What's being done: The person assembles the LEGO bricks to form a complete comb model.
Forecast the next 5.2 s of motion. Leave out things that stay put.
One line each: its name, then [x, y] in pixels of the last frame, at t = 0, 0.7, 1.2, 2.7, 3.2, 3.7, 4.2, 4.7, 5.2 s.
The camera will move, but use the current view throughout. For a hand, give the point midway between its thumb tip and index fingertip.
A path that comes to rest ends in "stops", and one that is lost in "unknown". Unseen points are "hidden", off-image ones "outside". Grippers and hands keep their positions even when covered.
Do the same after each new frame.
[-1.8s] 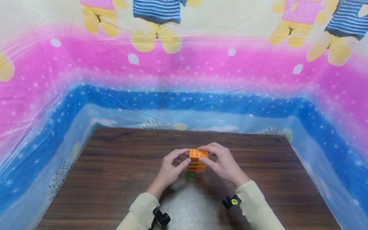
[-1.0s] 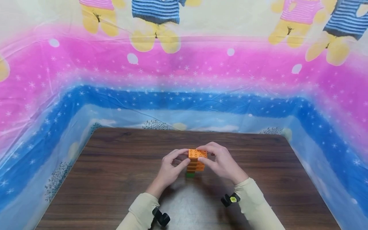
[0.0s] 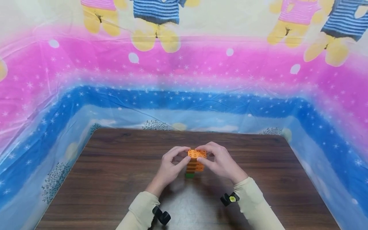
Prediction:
flat orange LEGO brick: [197, 154] [198, 154] [197, 154] [197, 154] [197, 153] [197, 154] [197, 154] [196, 148] [195, 144]
left hand: [187, 151] [187, 151] [187, 152] [187, 151] [186, 151] [186, 155] [185, 159] [184, 156] [184, 152]

